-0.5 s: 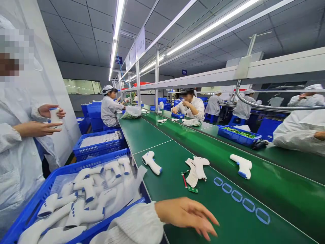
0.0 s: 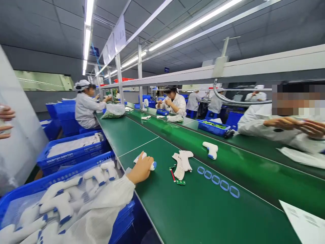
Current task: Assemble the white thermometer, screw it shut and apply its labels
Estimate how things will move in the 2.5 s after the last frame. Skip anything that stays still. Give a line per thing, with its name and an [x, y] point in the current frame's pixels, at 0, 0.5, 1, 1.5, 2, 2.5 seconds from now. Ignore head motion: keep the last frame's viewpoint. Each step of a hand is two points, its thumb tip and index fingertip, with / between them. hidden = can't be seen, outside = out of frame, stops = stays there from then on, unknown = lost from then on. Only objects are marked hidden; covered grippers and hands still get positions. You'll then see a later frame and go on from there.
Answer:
white thermometer with blue end cap: [145, 161] [237, 234] [247, 239] [259, 242] [260, 243] outside
left hand: [149, 170]/[156, 168] outside outside outside outside [264, 241]/outside

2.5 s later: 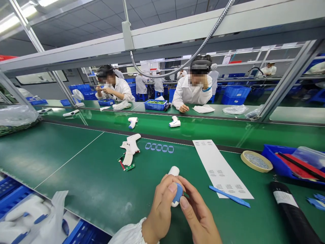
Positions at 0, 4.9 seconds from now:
white thermometer with blue end cap: [175, 186] [149, 194]
left hand: [173, 180]/[182, 195] [172, 197]/[171, 199]
right hand: [182, 194]/[178, 178] [196, 211]/[193, 188]

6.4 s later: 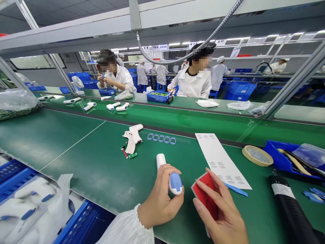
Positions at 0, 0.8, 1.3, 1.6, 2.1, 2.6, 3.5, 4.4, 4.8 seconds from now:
white thermometer with blue end cap: [171, 177] [167, 174] [170, 175] [170, 173] [171, 173] [177, 180] [179, 183] [182, 185] [183, 185]
red sandpaper sheet: [206, 196] [206, 197] [207, 198] [206, 198] [206, 197] [205, 193] [201, 184] [201, 193] [199, 199]
left hand: [178, 187]/[181, 175] [172, 171]/[174, 184] [174, 181]/[176, 183] [179, 174]/[177, 183] [176, 168]/[175, 170] [163, 168]/[183, 175] [171, 169]/[186, 173] [173, 174]/[189, 169] [173, 175]/[191, 168]
right hand: [198, 196]/[195, 183] [197, 197]/[196, 185] [198, 198]/[196, 186] [198, 197]/[196, 186] [198, 197]/[196, 186] [195, 195]/[189, 183] [193, 193]/[180, 180] [193, 200]/[181, 186] [194, 199]/[183, 185]

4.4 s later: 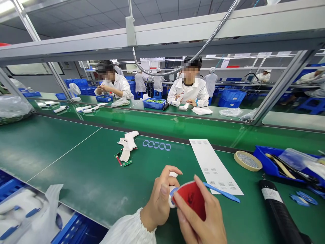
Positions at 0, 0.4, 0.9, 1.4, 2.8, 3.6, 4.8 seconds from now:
white thermometer with blue end cap: [173, 192] [174, 192] [174, 192] [174, 190] [171, 187] [171, 190] [166, 182]
red sandpaper sheet: [192, 199] [190, 205] [192, 201] [191, 198] [207, 191] [197, 183] [197, 194]
left hand: [164, 181]/[181, 176] [164, 182]/[182, 174] [165, 181]/[183, 174] [163, 178]/[182, 174] [156, 174]/[176, 170] [160, 184]/[177, 169] [177, 208]/[181, 165]
right hand: [185, 207]/[173, 193] [186, 206]/[175, 192] [187, 206]/[176, 192] [186, 208]/[173, 195] [198, 194]/[191, 180] [186, 196]/[177, 182] [187, 198]/[178, 185]

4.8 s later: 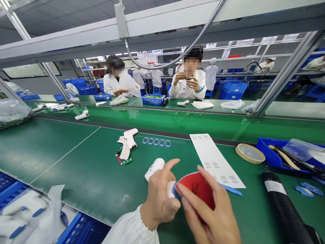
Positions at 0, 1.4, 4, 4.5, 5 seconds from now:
white thermometer with blue end cap: [165, 180] [172, 185] hidden [165, 186] [165, 186]
white wiping cloth: hidden hidden outside [279, 170] [177, 198]
left hand: [175, 207]/[179, 162] [164, 187]/[178, 160] unknown
right hand: [187, 195]/[177, 182] [187, 198]/[176, 186] outside unknown

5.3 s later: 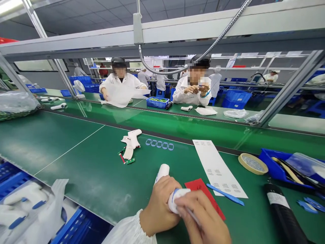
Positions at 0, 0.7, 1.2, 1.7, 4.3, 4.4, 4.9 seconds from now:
white wiping cloth: [181, 197] [181, 194] [180, 198] [179, 200] [182, 202] [190, 192] [188, 190]
left hand: [183, 197]/[178, 198] [182, 194]/[177, 195] [184, 194]/[178, 196] [184, 193]/[178, 197] [185, 197]/[180, 200] [186, 197]/[180, 200] [175, 188]/[170, 190]
right hand: [184, 199]/[177, 197] [182, 198]/[176, 198] [182, 200]/[176, 199] [180, 201]/[176, 202] [180, 202]/[177, 206] [185, 195]/[181, 196] [198, 187]/[191, 172]

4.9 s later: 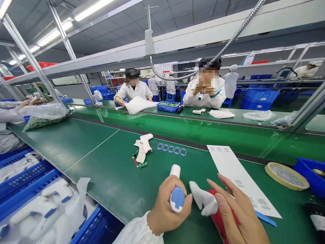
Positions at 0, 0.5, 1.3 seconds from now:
white wiping cloth: [204, 199] [203, 217] [203, 217]
right hand: [215, 198]/[206, 180] [208, 189]/[201, 174] [188, 177]/[170, 174]

